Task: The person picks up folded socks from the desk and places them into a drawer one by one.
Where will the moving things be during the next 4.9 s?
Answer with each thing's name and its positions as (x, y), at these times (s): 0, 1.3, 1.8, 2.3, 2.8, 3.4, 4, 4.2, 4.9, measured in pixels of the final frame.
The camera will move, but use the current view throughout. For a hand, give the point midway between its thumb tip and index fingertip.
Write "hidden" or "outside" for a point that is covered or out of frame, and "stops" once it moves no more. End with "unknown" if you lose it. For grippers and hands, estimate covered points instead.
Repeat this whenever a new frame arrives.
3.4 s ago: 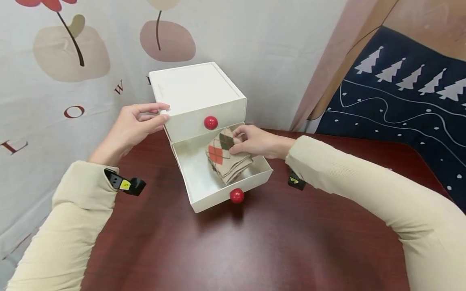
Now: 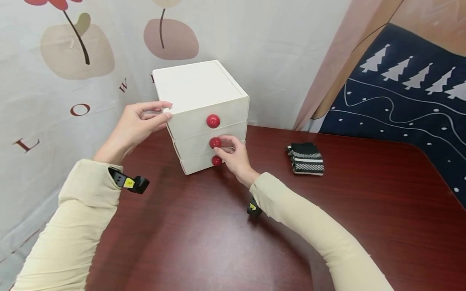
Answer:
white bottom drawer with red knob: (208, 162) (219, 174) (224, 181) stops
right hand: (210, 144) (222, 190) (228, 204) (265, 180) (308, 147) (306, 151) (307, 153) (305, 154) (303, 151)

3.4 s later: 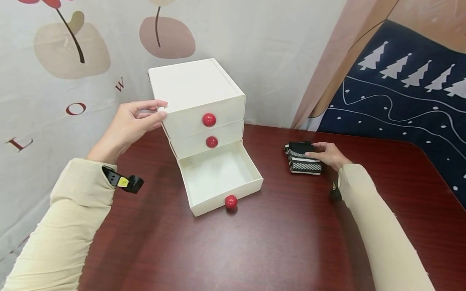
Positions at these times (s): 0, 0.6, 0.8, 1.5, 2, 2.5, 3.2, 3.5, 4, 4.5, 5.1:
black and white striped socks: (304, 158) (302, 160) (302, 161) (300, 158) (256, 154) (227, 165) (216, 174) stops
right hand: (304, 149) (304, 152) (303, 152) (300, 150) (255, 143) (224, 152) (213, 161) (216, 160) (226, 165) (228, 209) (220, 200)

